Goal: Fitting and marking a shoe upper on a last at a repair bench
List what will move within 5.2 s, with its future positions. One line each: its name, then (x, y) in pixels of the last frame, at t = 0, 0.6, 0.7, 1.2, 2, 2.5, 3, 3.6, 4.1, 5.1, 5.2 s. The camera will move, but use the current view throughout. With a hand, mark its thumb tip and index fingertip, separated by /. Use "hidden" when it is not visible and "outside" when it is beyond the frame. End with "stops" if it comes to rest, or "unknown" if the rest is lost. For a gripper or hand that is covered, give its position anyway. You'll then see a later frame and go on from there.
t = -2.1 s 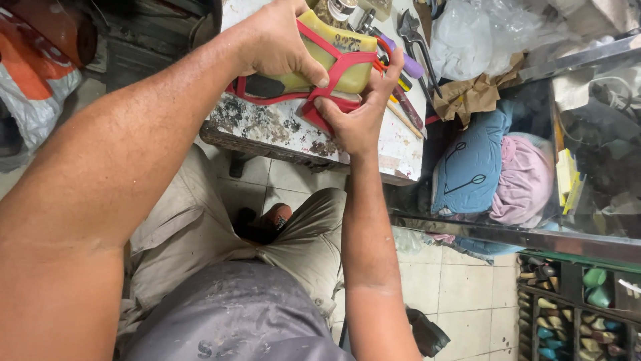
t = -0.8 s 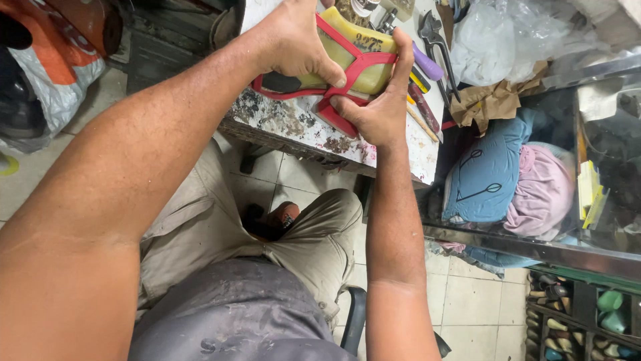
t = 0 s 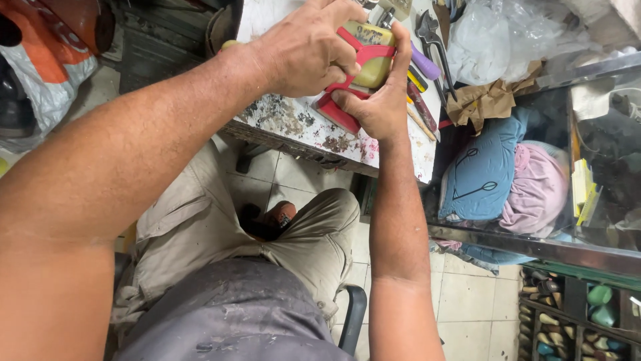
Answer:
yellow pencil with eraser: (410, 100) (410, 100) (410, 100) (405, 97) (399, 93) (462, 112) (360, 147) (353, 140) (380, 150) (364, 147) (358, 145)
left hand: (341, 67)/(351, 75) (334, 87)/(345, 76) (337, 86)/(343, 77) (335, 87)/(350, 75) (334, 86)/(351, 71) (327, 81)/(348, 74) (329, 76)/(342, 73) (336, 68)/(340, 72) (347, 56)/(328, 70) (341, 66)/(340, 69) (342, 64)/(340, 67)
right hand: (337, 92)/(394, 23) (333, 99)/(399, 23) (333, 99)/(399, 22) (405, 84)/(439, 53) (410, 101)/(401, 85) (443, 136)/(445, 135) (347, 111)/(347, 118) (342, 103)/(343, 110) (348, 120)/(353, 128) (348, 113)/(352, 123) (346, 109)/(348, 119)

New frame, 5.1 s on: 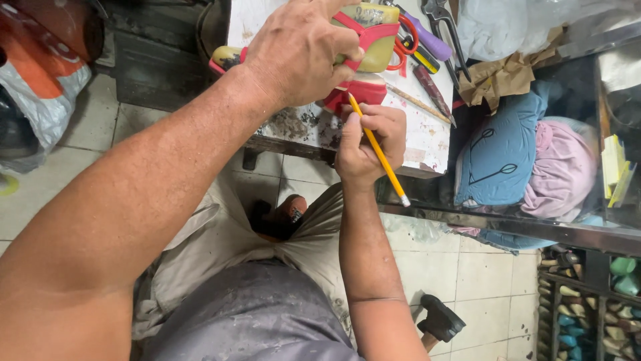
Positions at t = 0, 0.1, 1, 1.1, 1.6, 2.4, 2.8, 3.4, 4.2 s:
yellow pencil with eraser: (378, 148) (371, 146) (362, 141) (362, 142) (362, 142) (357, 144) stops
left hand: (346, 59)/(345, 62) (346, 58)/(345, 61) (349, 66)/(349, 55) (347, 64)/(347, 55) (349, 65)/(349, 54) stops
right hand: (358, 112)/(362, 124) (355, 108)/(358, 120) (350, 104)/(352, 115) (348, 104)/(350, 115) (346, 103)/(349, 116) (344, 105)/(347, 119) stops

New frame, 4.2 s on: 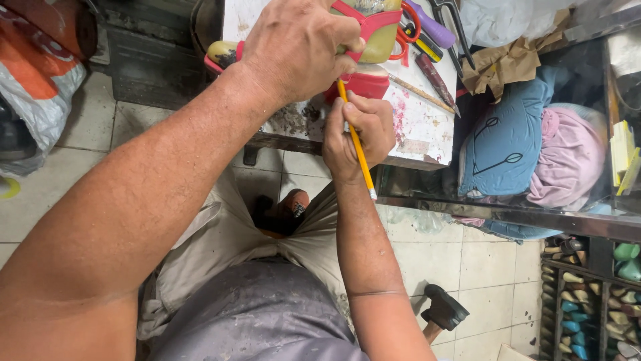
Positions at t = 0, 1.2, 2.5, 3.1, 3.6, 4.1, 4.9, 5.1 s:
yellow pencil with eraser: (357, 139) (374, 139) (350, 141) (343, 138) (349, 137) (346, 133) (380, 134) (379, 131)
right hand: (344, 101)/(348, 114) (359, 99)/(361, 113) (336, 102)/(340, 115) (334, 96)/(333, 114) (337, 95)/(337, 114) (335, 94)/(335, 110) (365, 95)/(363, 110) (362, 92)/(360, 111)

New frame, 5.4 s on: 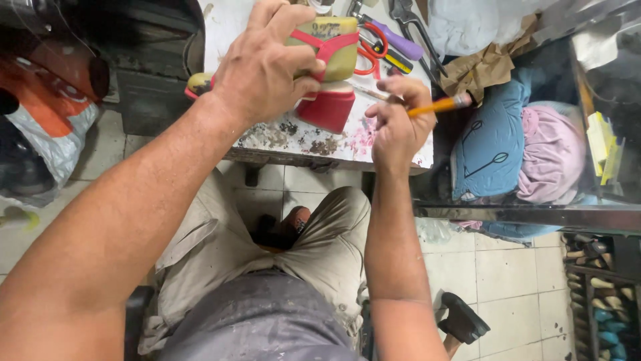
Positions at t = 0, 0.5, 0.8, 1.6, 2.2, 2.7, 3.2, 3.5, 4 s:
red heeled sandal on a yellow shoe last: (298, 70) (285, 97) (285, 105) (281, 113) (242, 148) (265, 152) (314, 111) (328, 91) (299, 95)
yellow pencil with eraser: (429, 108) (362, 117) (366, 129) (362, 128) (315, 195) (318, 224) (342, 137) (340, 116) (350, 118)
left hand: (318, 84)/(302, 75) (321, 110)/(308, 115) (321, 123)/(314, 123) (326, 184)/(317, 138) (260, 214)/(220, 173) (266, 203)/(221, 138) (293, 142)/(299, 88) (318, 129)/(329, 63) (297, 125)/(299, 88)
right hand: (382, 109)/(388, 97) (322, 144)/(347, 60) (324, 140)/(348, 77) (318, 142)/(340, 94) (272, 196)/(268, 175) (278, 196)/(273, 172) (328, 122)/(338, 99) (323, 111)/(338, 84) (341, 118)/(349, 92)

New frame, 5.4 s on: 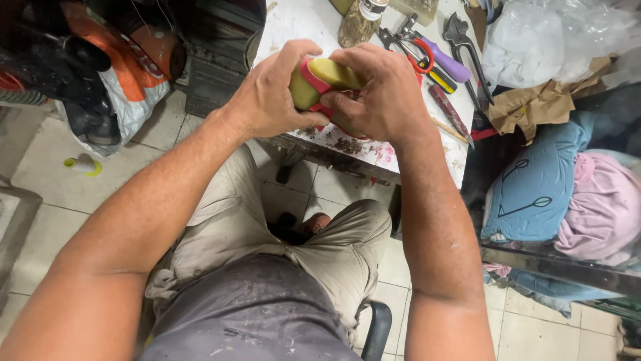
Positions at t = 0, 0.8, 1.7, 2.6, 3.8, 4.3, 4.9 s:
red heeled sandal on a yellow shoe last: (329, 86) (333, 94) (338, 66) (329, 55) (319, 47) (326, 46) (338, 55)
left hand: (324, 123)/(318, 54) (328, 118)/(303, 57) (337, 73)/(328, 5) (336, 41)/outside (306, 78)/outside (317, 74)/outside (320, 74)/(318, 17)
right hand: (329, 97)/(331, 67) (323, 97)/(335, 64) (328, 100)/(331, 105) (332, 95)/(338, 116) (322, 88)/(329, 108) (326, 109)/(331, 115) (436, 151)/(434, 140)

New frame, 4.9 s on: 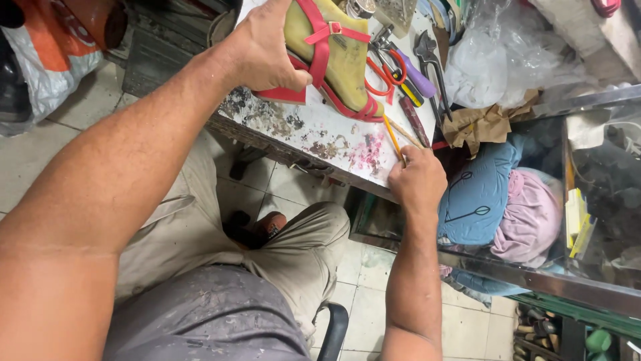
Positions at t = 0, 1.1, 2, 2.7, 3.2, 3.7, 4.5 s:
red heeled sandal on a yellow shoe last: (325, 60) (310, 45) (312, 47) (312, 44) (312, 46) (313, 42) (317, 48)
yellow pencil with eraser: (394, 138) (372, 82) (368, 77) (371, 79) (374, 78) (376, 81) (369, 118)
left hand: (305, 77)/(308, 17) (300, 86)/outside (299, 84)/outside (299, 81)/outside (298, 82)/outside (298, 81)/outside (299, 79)/outside
right hand: (402, 163)/(401, 153) (324, 77)/(329, 83) (322, 78)/(326, 87) (330, 83)/(333, 91) (328, 81)/(331, 88) (336, 87)/(338, 95) (329, 90)/(332, 99)

